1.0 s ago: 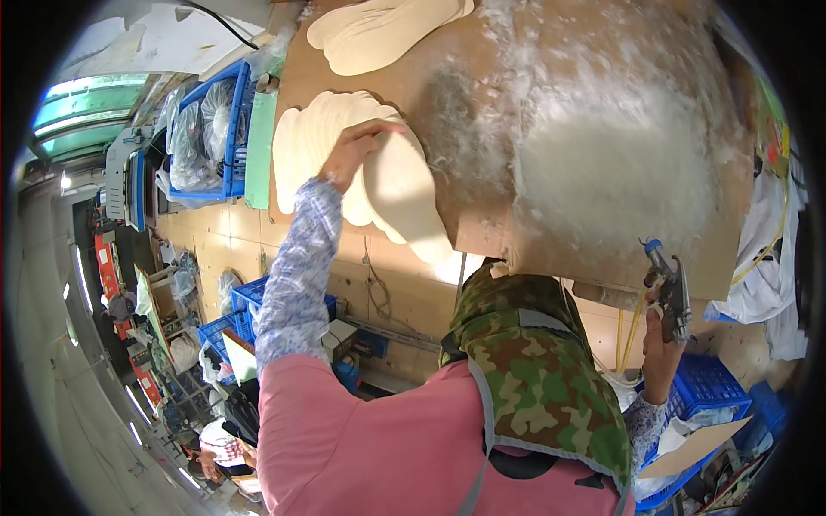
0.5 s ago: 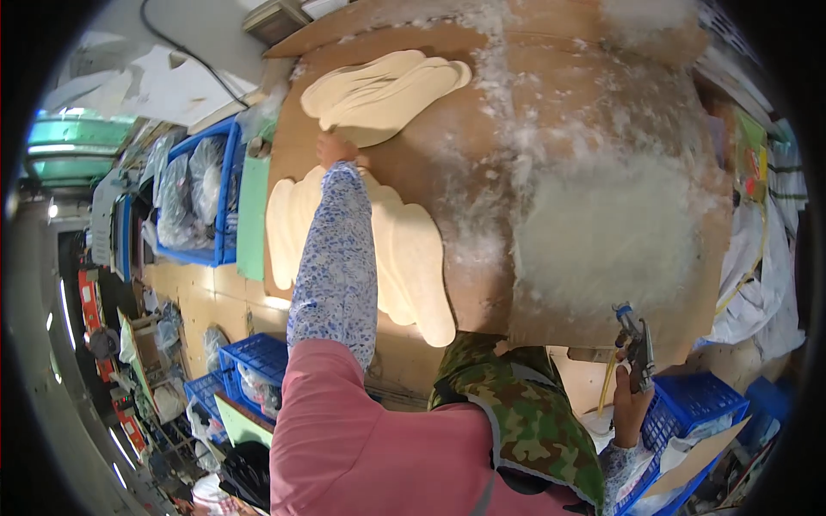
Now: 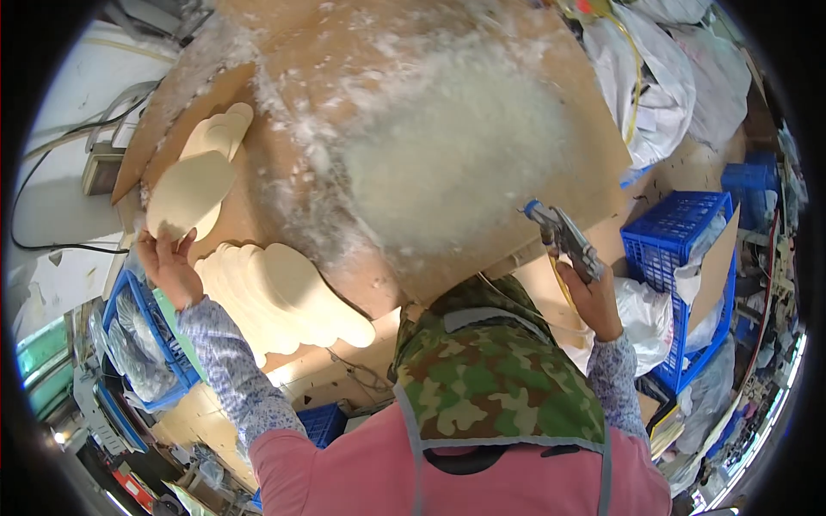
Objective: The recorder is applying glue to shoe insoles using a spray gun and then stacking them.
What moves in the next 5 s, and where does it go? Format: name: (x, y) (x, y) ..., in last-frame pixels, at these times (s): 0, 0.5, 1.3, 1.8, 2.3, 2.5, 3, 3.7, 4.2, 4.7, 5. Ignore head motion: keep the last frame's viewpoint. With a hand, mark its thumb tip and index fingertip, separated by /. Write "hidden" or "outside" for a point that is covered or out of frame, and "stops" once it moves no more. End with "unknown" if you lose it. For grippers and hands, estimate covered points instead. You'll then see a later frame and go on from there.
metal spray gun with blue nozzle: (565, 237) (594, 257) (545, 236) (594, 222) (593, 238) (575, 250) (548, 284) (583, 275) (606, 254) (565, 271) (627, 209)
cream shoe insole: (191, 193) (505, 183) (496, 180) (505, 178) (506, 180) (504, 181) (498, 184) (500, 182) (502, 182) (505, 178) (512, 177)
left hand: (164, 230)/(153, 223) (414, 210)/(404, 199) (412, 218)/(404, 204) (409, 218)/(399, 203) (411, 219)/(401, 203) (413, 218)/(402, 203) (415, 218)/(403, 204) (410, 218)/(401, 204) (409, 219)/(399, 206) (409, 218)/(398, 205) (410, 216)/(399, 199)
right hand: (562, 268)/(561, 250) (591, 287)/(590, 262) (551, 263)/(554, 244) (590, 247)/(593, 234) (591, 262)/(594, 252) (574, 275)/(580, 261) (553, 309)/(557, 288) (583, 301)/(587, 283) (602, 279)/(605, 267) (573, 296)/(576, 271) (620, 232)/(620, 226)

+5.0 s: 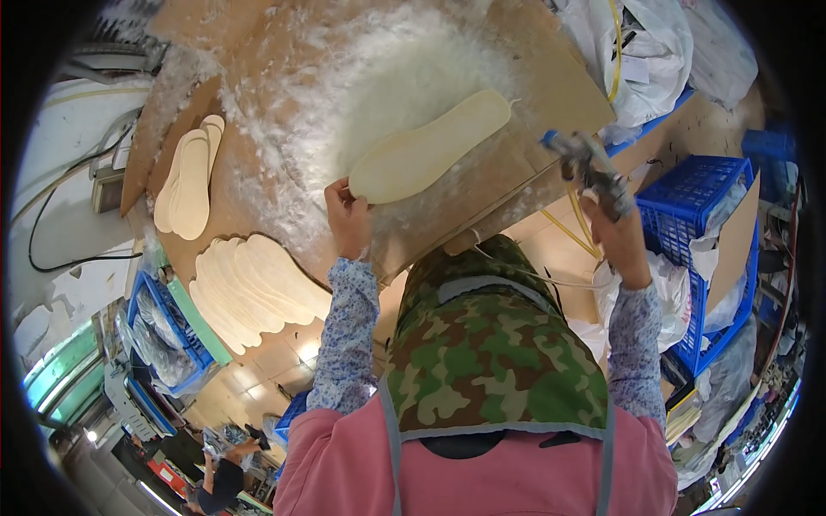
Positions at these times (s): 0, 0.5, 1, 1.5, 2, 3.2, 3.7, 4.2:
metal spray gun with blue nozzle: (589, 170) (550, 54) (537, 61) stops
cream shoe insole: (430, 148) (355, 233) (307, 344) (298, 263) (304, 258) (293, 262) (281, 246) (281, 254)
left hand: (361, 197)/(350, 181) (266, 275)/(251, 242) (260, 345)/(255, 319) (222, 320)/(210, 312) (226, 323)/(223, 319) (253, 299)/(244, 283) (231, 318)/(219, 310) (224, 329)/(226, 315)
right hand: (585, 198)/(588, 191) (561, 66)/(563, 72) (357, 299)/(337, 282) (301, 251)/(298, 243) (307, 252)/(308, 244) (294, 251)/(293, 252) (281, 232)/(281, 233) (262, 237)/(271, 236)

